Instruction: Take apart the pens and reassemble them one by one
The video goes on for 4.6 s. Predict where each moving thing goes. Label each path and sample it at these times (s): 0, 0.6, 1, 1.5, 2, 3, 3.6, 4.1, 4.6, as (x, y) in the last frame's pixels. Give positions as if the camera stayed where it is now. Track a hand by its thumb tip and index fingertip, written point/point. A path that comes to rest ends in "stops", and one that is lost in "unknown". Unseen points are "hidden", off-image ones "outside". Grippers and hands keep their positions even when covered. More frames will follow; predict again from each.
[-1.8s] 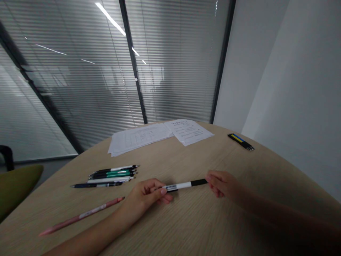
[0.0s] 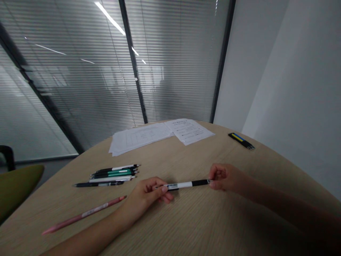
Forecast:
white pen barrel with black clip: (182, 185) (181, 184) (180, 182) (178, 179) (173, 171) (180, 192) (182, 193) stops
black rubber pen grip: (200, 183) (199, 181) (198, 179) (195, 174) (188, 165) (199, 190) (200, 195) stops
thin ink refill: hidden hidden hidden (207, 172) (207, 160) (207, 157) (200, 166) (196, 169) (195, 170)
metal pen tip cone: (210, 181) (210, 179) (209, 178) (212, 171) (218, 158) (218, 156) (212, 163) (210, 165) (216, 153)
left hand: (171, 188)/(169, 192) (171, 186)/(168, 192) (170, 184)/(168, 191) (169, 181)/(166, 188) (164, 176)/(162, 181) (167, 196)/(173, 194) (170, 186)/(174, 180) (184, 175)/(185, 178) (179, 167)/(181, 169)
right hand: (208, 187)/(212, 182) (205, 176)/(214, 188) (206, 179)/(210, 182) (210, 175)/(211, 174) (217, 160)/(218, 159) (219, 157)/(219, 161) (212, 164)/(214, 169) (210, 165)/(211, 170) (216, 153)/(217, 159)

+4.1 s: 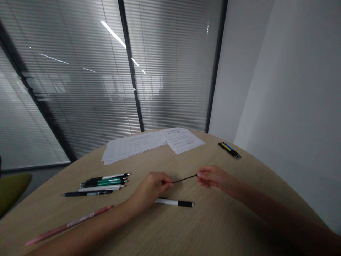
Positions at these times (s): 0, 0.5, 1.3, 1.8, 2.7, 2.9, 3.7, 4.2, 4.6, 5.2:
thin ink refill: (184, 178) (185, 180) (193, 180) (193, 175) (188, 170) (189, 174) (198, 172) (201, 172) (197, 180) (197, 180)
metal pen tip cone: (198, 174) (205, 163) (210, 167) hidden hidden hidden hidden hidden (212, 170) (212, 170)
left hand: (172, 185)/(173, 188) (169, 176)/(170, 179) (178, 174)/(180, 178) (177, 172)/(179, 175) (173, 168)/(173, 171) (174, 170)/(175, 173) (178, 177)/(180, 172) (174, 188)/(176, 189) (164, 204)/(165, 198) (160, 209)/(162, 208)
right hand: (197, 175)/(199, 180) (205, 162)/(206, 168) (213, 169)/(210, 171) (203, 175)/(203, 177) (207, 172)/(210, 175) (207, 171)/(211, 173) (203, 178)/(205, 182) (205, 176)/(208, 180) (196, 188)/(195, 189) (192, 204)/(190, 203)

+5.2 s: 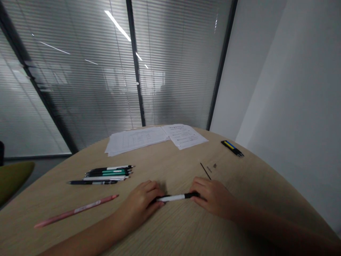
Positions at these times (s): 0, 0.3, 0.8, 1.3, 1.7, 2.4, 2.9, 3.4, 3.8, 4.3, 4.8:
white pen barrel with black clip: (175, 198) (178, 194) (168, 177) (167, 177) (168, 179) (170, 181) (173, 200) (167, 195) (164, 193) (169, 187) (163, 173)
black rubber pen grip: (191, 195) (195, 189) (202, 167) (193, 170) (198, 169) (194, 170) stops
left hand: (163, 200)/(164, 200) (163, 200)/(165, 201) (159, 186)/(159, 188) (159, 186)/(158, 188) (160, 187)/(158, 189) (160, 190)/(159, 190) (158, 196)/(161, 197) (144, 204)/(158, 202) (143, 197)/(155, 196) (153, 193)/(154, 193) (157, 187)/(158, 183)
right hand: (194, 197)/(192, 196) (199, 189)/(197, 189) (204, 167)/(202, 167) (198, 171)/(195, 170) (202, 170)/(199, 169) (202, 171)/(196, 165) (189, 186)/(184, 197) (185, 196)/(182, 203) (185, 204)/(182, 206) (190, 191)/(189, 188) (184, 176)/(178, 173)

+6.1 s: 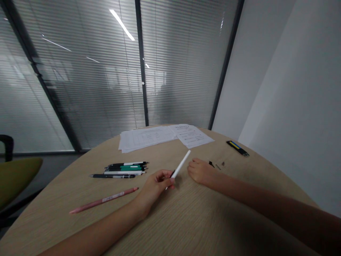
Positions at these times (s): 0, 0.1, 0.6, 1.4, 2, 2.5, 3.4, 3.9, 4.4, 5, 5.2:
white pen barrel with black clip: (179, 168) (180, 168) (181, 171) (188, 180) (188, 180) (187, 181) (188, 184) (182, 178) (186, 182) (189, 183) (189, 184)
black rubber pen grip: (210, 164) (210, 164) (210, 164) (210, 164) hidden hidden hidden (209, 165) (211, 157) (207, 164) (202, 173)
small white plastic pen insert: hidden hidden (200, 160) (212, 157) (208, 164) (206, 165) (202, 165) hidden hidden hidden hidden
left hand: (176, 180)/(176, 177) (176, 180)/(176, 177) (178, 183)/(175, 181) (182, 191)/(178, 189) (181, 191)/(177, 188) (181, 194)/(178, 191) (184, 200)/(186, 196) (182, 192)/(182, 188) (182, 195)/(185, 191) stops
right hand: (190, 173)/(191, 177) (189, 173)/(191, 176) (202, 161)/(198, 163) (211, 161)/(209, 151) (208, 164)/(210, 165) (207, 166)/(209, 167) (206, 169)/(209, 170) (211, 164)/(206, 161) (215, 157)/(209, 150) (211, 164)/(205, 161) (207, 173)/(203, 172)

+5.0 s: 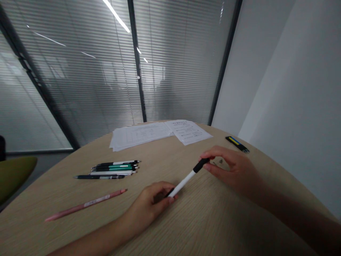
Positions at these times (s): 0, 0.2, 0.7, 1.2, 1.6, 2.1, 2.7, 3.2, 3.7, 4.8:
white pen barrel with black clip: (182, 184) (183, 185) (178, 183) (176, 180) (176, 180) (166, 173) (166, 172) (167, 174) (172, 179) (169, 177)
black rubber pen grip: (201, 165) (195, 175) (187, 173) (183, 168) (185, 169) (180, 169) (179, 167) (179, 168) (186, 175) (177, 169)
thin ink refill: (217, 172) (217, 172) (217, 172) (212, 167) (207, 171) (207, 163) (205, 164) (206, 163) (201, 173) hidden
left hand: (174, 199)/(177, 196) (173, 199)/(177, 194) (172, 196)/(176, 191) (172, 194)/(174, 190) (171, 194)/(175, 190) (156, 178)/(162, 175) (156, 179)/(161, 175) (157, 180)/(161, 176) (161, 183)/(166, 180) (164, 186)/(167, 183)
right hand: (205, 164)/(199, 161) (200, 174)/(196, 173) (204, 165)/(196, 153) (219, 169)/(220, 173) (219, 172)/(217, 175) (221, 167)/(218, 168) (221, 164)/(218, 166) (222, 163)/(218, 165) (208, 171)/(202, 173) (214, 162)/(213, 165)

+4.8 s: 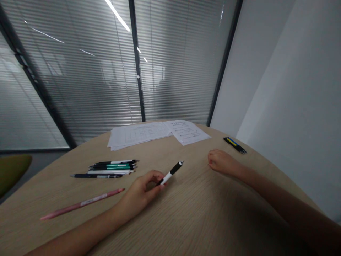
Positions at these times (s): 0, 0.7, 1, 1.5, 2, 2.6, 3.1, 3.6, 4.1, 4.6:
white pen barrel with black clip: (167, 177) (174, 178) (180, 177) (179, 177) (180, 179) (180, 179) (180, 180) (177, 173) (175, 171) (178, 175)
black rubber pen grip: (175, 169) (180, 168) (188, 168) (187, 169) (188, 170) (188, 170) (190, 172) (184, 162) (184, 161) (190, 171)
metal pen tip cone: hidden hidden hidden (222, 158) (222, 158) (222, 158) (222, 158) (222, 158) (214, 157) (218, 158)
small pen spring: hidden (204, 157) (201, 156) (199, 158) (200, 159) (198, 161) (193, 156) (189, 154) (191, 155) (199, 168)
left hand: (162, 186)/(165, 183) (170, 190)/(172, 186) (176, 187)/(178, 184) (176, 188)/(177, 185) (176, 187)/(178, 185) (176, 188)/(178, 185) (174, 188)/(178, 184) (175, 184)/(175, 181) (169, 180)/(172, 178) (167, 180)/(173, 177)
right hand: (211, 163)/(210, 165) (204, 156)/(198, 154) (207, 152)/(203, 153) (206, 155)/(201, 157) (207, 155)/(202, 156) (204, 158)/(200, 160) (199, 168)/(197, 167) (216, 156)/(213, 152) (211, 158)/(209, 160) (208, 162)/(207, 165)

